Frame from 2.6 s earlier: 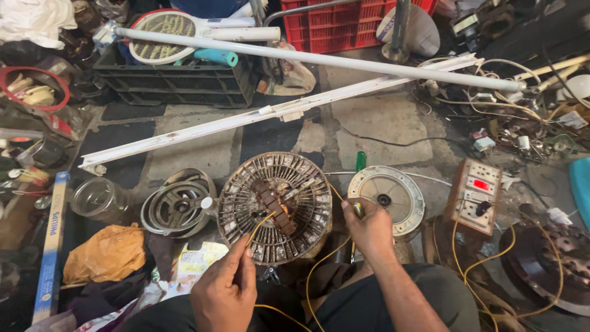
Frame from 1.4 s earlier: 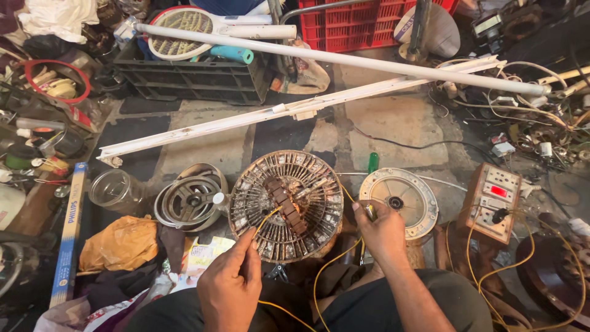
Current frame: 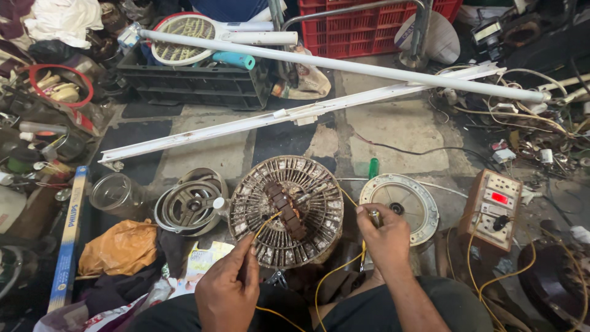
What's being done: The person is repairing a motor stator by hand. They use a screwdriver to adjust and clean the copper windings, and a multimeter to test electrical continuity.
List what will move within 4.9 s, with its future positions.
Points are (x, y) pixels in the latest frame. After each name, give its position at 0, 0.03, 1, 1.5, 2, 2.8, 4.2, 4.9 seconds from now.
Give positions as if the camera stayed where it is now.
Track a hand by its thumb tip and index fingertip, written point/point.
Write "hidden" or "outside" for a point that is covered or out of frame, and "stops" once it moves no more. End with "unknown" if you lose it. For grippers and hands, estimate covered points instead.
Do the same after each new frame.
yellow-handled screwdriver: (375, 218) (375, 218) (369, 198) (369, 197) (367, 198) (367, 197) (372, 208) (372, 212)
yellow test lead wire: (261, 229) (261, 229) (259, 227) (258, 227) (259, 227) (259, 227) (256, 225) (249, 321)
yellow test lead wire: (346, 264) (346, 264) (339, 245) (339, 243) (340, 242) (339, 242) (342, 252) (341, 253)
left hand: (252, 251)/(249, 234) (252, 251)/(248, 234) (247, 250)/(244, 232) (249, 250)/(245, 232) (248, 249)/(245, 231) (251, 250)/(247, 231) (245, 247)/(243, 229) (233, 252)/(233, 238)
right hand: (360, 209)/(363, 209) (360, 209)/(363, 209) (355, 193)/(357, 194) (356, 191)/(358, 191) (354, 193)/(355, 193) (353, 194)/(354, 194) (359, 205)/(359, 202) (359, 208)/(362, 206)

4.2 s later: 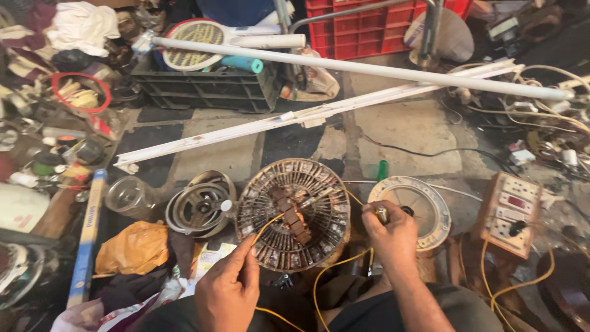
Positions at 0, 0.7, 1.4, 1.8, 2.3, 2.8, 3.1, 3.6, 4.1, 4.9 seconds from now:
motor stator with copper windings: (291, 215) (291, 215) (291, 215) (291, 215) (291, 215) (291, 215) (291, 215) (291, 215) (291, 215) (273, 228)
yellow-handled screwdriver: (381, 214) (381, 218) (390, 250) (328, 275) (222, 303) (302, 270) hidden hidden hidden (321, 215)
yellow test lead wire: (263, 231) (262, 306) (261, 298) (266, 305) (263, 283) (254, 295) (253, 314) (250, 321) (277, 321) (277, 321)
yellow test lead wire: (350, 259) (350, 251) (374, 269) (369, 317) (297, 320) (275, 305) (272, 308) (266, 318) (290, 316) (290, 316)
left hand: (251, 252)/(249, 234) (239, 258)/(239, 243) (182, 294)/(185, 286) (179, 299)/(179, 295) (204, 304)/(210, 296) (200, 284)/(210, 281) (202, 282)/(211, 282) (190, 281)/(201, 282) (198, 275)/(183, 265) (260, 231)/(259, 224)
right hand: (368, 211)/(368, 207) (368, 214)/(371, 212) (373, 241)/(369, 244) (310, 271)/(317, 275) (193, 317)/(205, 312) (284, 266)/(287, 256) (506, 217)/(517, 208) (504, 261)/(509, 258) unknown

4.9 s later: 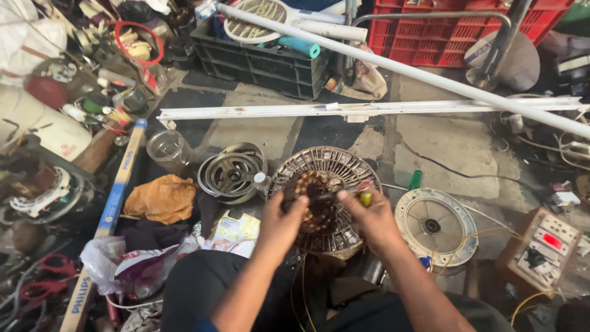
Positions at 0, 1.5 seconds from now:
motor stator with copper windings: (313, 201) (333, 201)
yellow-handled screwdriver: (363, 198) (387, 200)
left hand: (307, 199)/(304, 194) (335, 218)/(337, 190)
right hand: (344, 196)/(350, 198) (366, 202)/(361, 190)

